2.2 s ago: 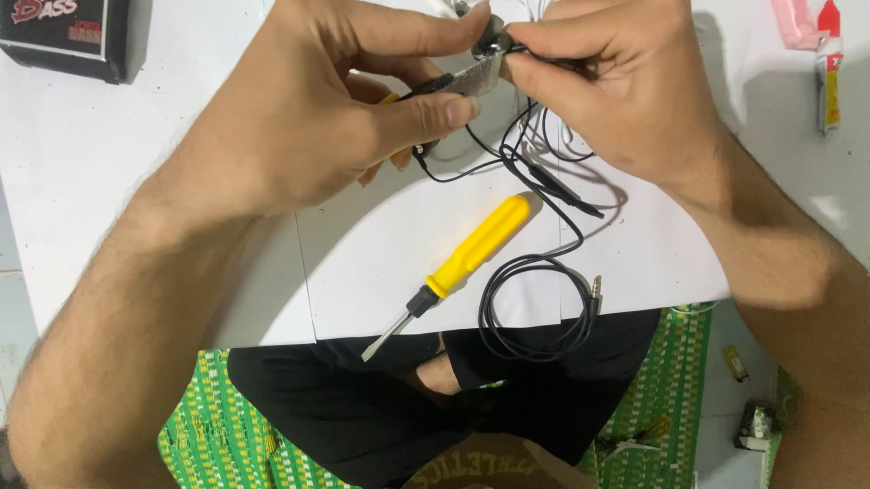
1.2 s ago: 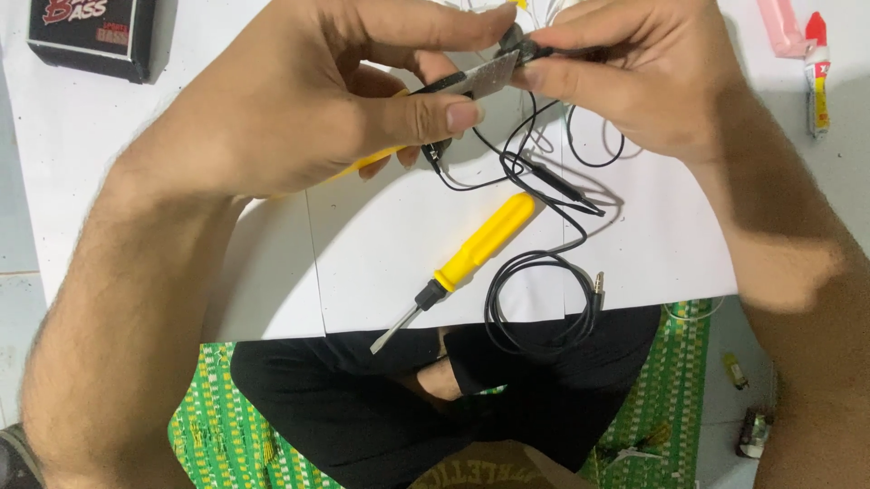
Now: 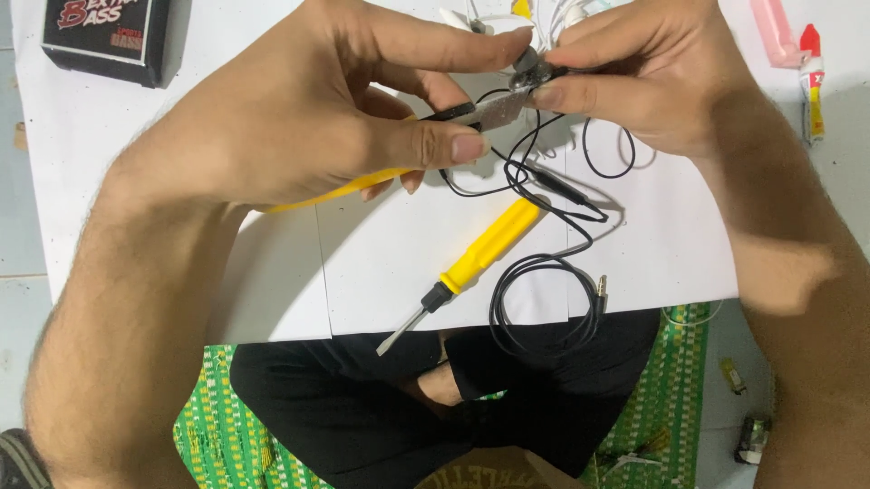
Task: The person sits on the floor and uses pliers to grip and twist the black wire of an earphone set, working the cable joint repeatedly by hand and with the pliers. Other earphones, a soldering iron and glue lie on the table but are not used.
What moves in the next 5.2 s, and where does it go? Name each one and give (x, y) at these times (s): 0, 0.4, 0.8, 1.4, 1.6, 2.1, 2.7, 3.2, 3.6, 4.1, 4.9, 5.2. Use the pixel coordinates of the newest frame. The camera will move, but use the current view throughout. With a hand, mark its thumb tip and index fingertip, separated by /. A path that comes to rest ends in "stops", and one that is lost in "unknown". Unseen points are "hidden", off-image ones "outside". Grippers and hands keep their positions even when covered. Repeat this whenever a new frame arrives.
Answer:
yellow and black utility knife: (435, 117) (440, 121) (441, 118) (439, 128) (437, 132) (436, 138) (434, 136) (432, 132) (433, 128) (433, 125) (422, 144) (422, 153)
black wired earphones: (542, 178) (546, 175) (546, 174) (545, 179) (546, 182) (550, 190) (550, 194) stops
left hand: (474, 161)/(516, 60) (439, 166)/(513, 66) (480, 160)/(523, 61) (478, 177)/(531, 77) (476, 175)/(524, 89) (471, 194)/(522, 119) (479, 184)/(518, 111) (477, 173)/(514, 96) (480, 163)/(514, 84) (481, 154)/(507, 80) (460, 191)/(508, 138) (460, 203)/(515, 149)
right hand: (551, 107)/(536, 70) (560, 107)/(550, 66) (559, 109)/(550, 55) (563, 126)/(537, 83) (567, 133)/(539, 89) (567, 141)/(537, 106) (557, 140)/(534, 108) (552, 130)/(541, 102) (546, 125)/(535, 93) (533, 117)/(525, 107) (538, 154)/(524, 141) (547, 174)/(537, 151)

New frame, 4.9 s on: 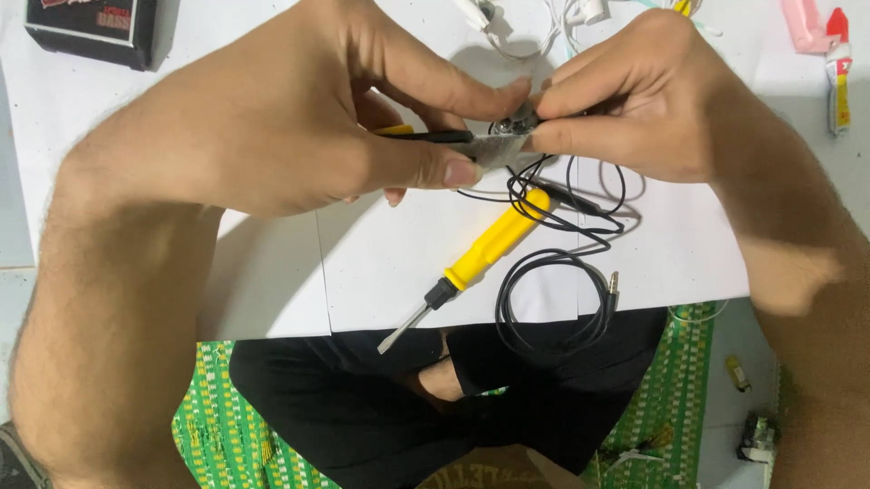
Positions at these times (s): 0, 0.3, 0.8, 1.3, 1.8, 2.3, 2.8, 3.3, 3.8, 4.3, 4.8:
yellow and black utility knife: (430, 137) (430, 147) (430, 151) (424, 136) (421, 118) (421, 113) (423, 112) (416, 119) (413, 124) stops
left hand: (469, 187)/(521, 132) (469, 200)/(528, 144) (448, 206)/(526, 154) (463, 180)/(530, 122) (458, 167)/(518, 104) (459, 156)/(507, 104) (459, 148)/(508, 79) (450, 166)/(521, 113) (445, 174)/(517, 117) (445, 174)/(512, 139) (456, 182)/(511, 122)
right hand: (547, 147)/(533, 133) (557, 169)/(547, 145) (566, 176)/(550, 161) (546, 152)/(542, 129) (544, 127)/(536, 112) (533, 115)/(538, 129) (536, 115)/(534, 124) (540, 126)/(524, 122) (539, 140)/(535, 135) (538, 145)/(530, 133) (535, 137)/(521, 120)

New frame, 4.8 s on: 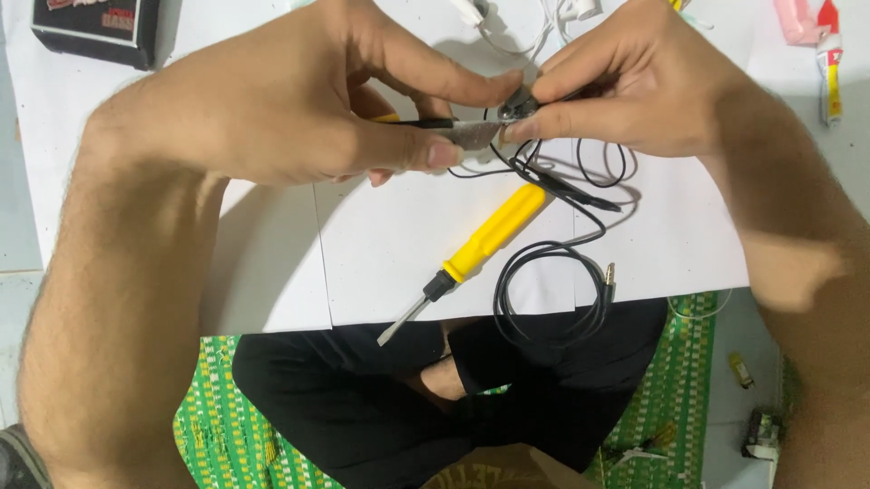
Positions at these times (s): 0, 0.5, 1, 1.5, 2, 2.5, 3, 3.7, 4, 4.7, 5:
yellow and black utility knife: (411, 124) (412, 129) (413, 127) (414, 130) (417, 126) (421, 128) (425, 128) (430, 128) (434, 129) (438, 121) (437, 122)
left hand: (454, 178)/(505, 122) (446, 179)/(507, 119) (451, 174)/(501, 131) (451, 180)/(508, 122) (452, 176)/(494, 138) (461, 182)/(504, 137) (457, 184)/(509, 112) (455, 172)/(507, 106) (462, 168)/(507, 106) (475, 166)/(508, 91) (473, 169)/(501, 93)
right hand: (530, 140)/(517, 124) (533, 137)/(517, 118) (529, 142)/(519, 127) (533, 142)/(518, 122) (527, 137)/(529, 134) (530, 141)/(518, 126) (539, 137)/(523, 119) (537, 135)/(523, 119) (534, 135)/(517, 123) (532, 127)/(515, 104) (528, 122)/(525, 132)

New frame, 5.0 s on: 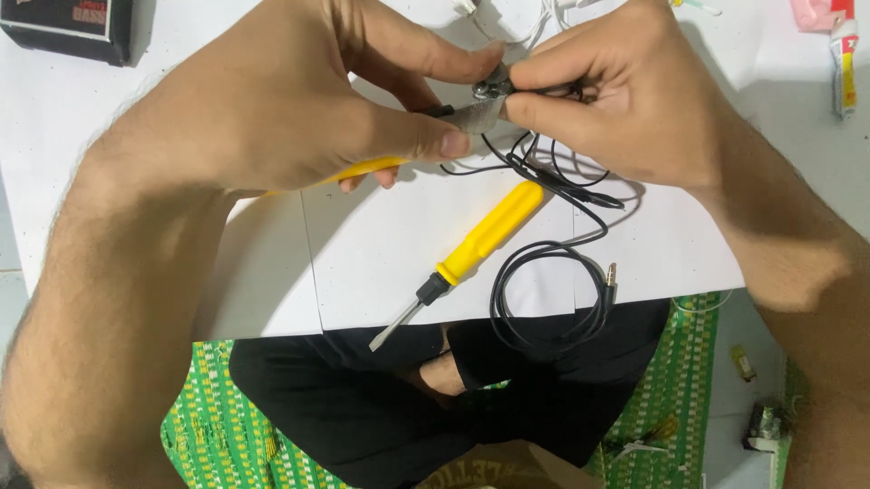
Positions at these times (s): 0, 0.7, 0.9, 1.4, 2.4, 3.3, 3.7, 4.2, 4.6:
yellow and black utility knife: (423, 113) (420, 117) (416, 122) (401, 113) (398, 93) (396, 76) (397, 63) (406, 69) (404, 66)
black wired earphones: (546, 178) (545, 178) (545, 176) (537, 172) (533, 170) (525, 167) stops
left hand: (461, 161)/(489, 81) (451, 164)/(500, 101) (440, 167)/(497, 110) (441, 162)/(498, 130) (479, 64)/outside (461, 68)/outside (461, 83)/outside (462, 79)/(514, 6) (468, 76)/outside
right hand: (519, 111)/(516, 121) (523, 121)/(516, 133) (525, 129)/(510, 123) (524, 130)/(510, 113) (536, 70)/(515, 26) (532, 52)/(519, 7) (525, 54)/(513, 10) (519, 64)/(501, 26) (499, 58)/(490, 32)

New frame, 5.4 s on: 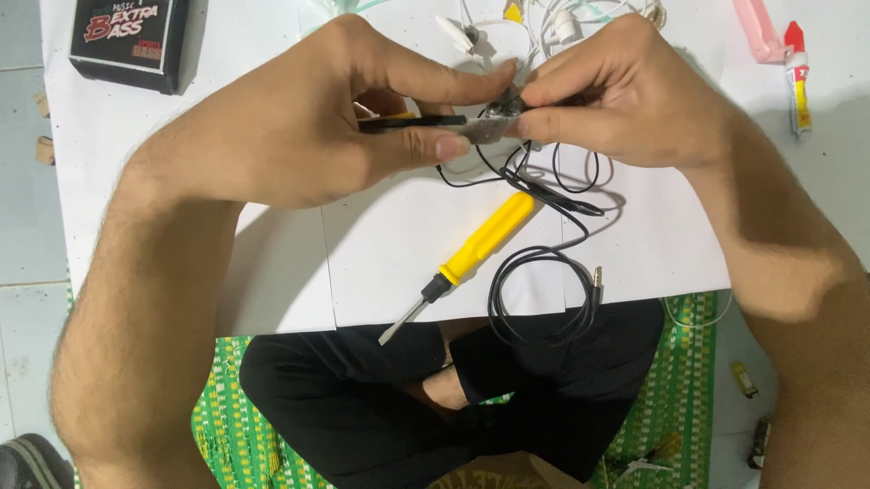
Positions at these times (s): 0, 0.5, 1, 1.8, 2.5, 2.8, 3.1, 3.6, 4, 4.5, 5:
left hand: (454, 156)/(504, 108) (443, 169)/(499, 137) (436, 174)/(491, 126) (441, 153)/(487, 115) (452, 138)/(487, 82) (452, 135)/(487, 69) (450, 138)/(490, 62) (458, 138)/(490, 61) stops
right hand: (526, 135)/(512, 124) (526, 150)/(511, 133) (517, 148)/(503, 129) (514, 133)/(504, 122) (508, 120)/(491, 114) (507, 115)/(497, 120) (507, 111)/(496, 111) (502, 108)/(491, 95) (496, 114)/(491, 110) (501, 115)/(488, 99) (501, 115)/(488, 109)

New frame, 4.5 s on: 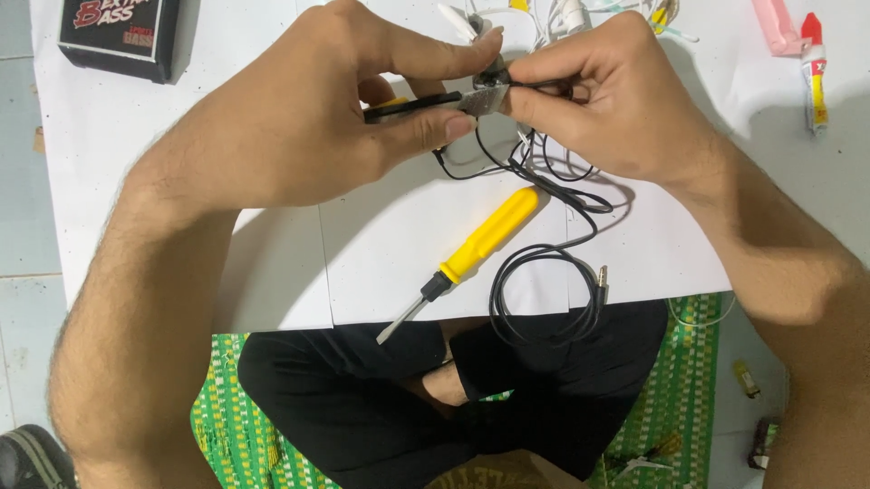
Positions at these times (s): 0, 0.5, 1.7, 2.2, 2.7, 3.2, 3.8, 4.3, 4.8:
yellow and black utility knife: (416, 105) (416, 108) (414, 117) (409, 119) (405, 123) (404, 117) (410, 112) (415, 111) (416, 105)
left hand: (462, 133)/(496, 57) (462, 132)/(493, 52) (446, 152)/(497, 122) (433, 162)/(497, 136) (428, 169)/(495, 123) (437, 153)/(492, 117) (450, 148)/(490, 104) (459, 139)/(503, 85) (458, 128)/(495, 70)
right hand: (506, 105)/(493, 89) (506, 106)/(493, 100) (522, 128)/(514, 128) (527, 143)/(517, 132) (527, 143)/(511, 129) (520, 127)/(507, 115) (518, 122)/(506, 112) (519, 114)/(508, 121) (517, 111)/(502, 101)

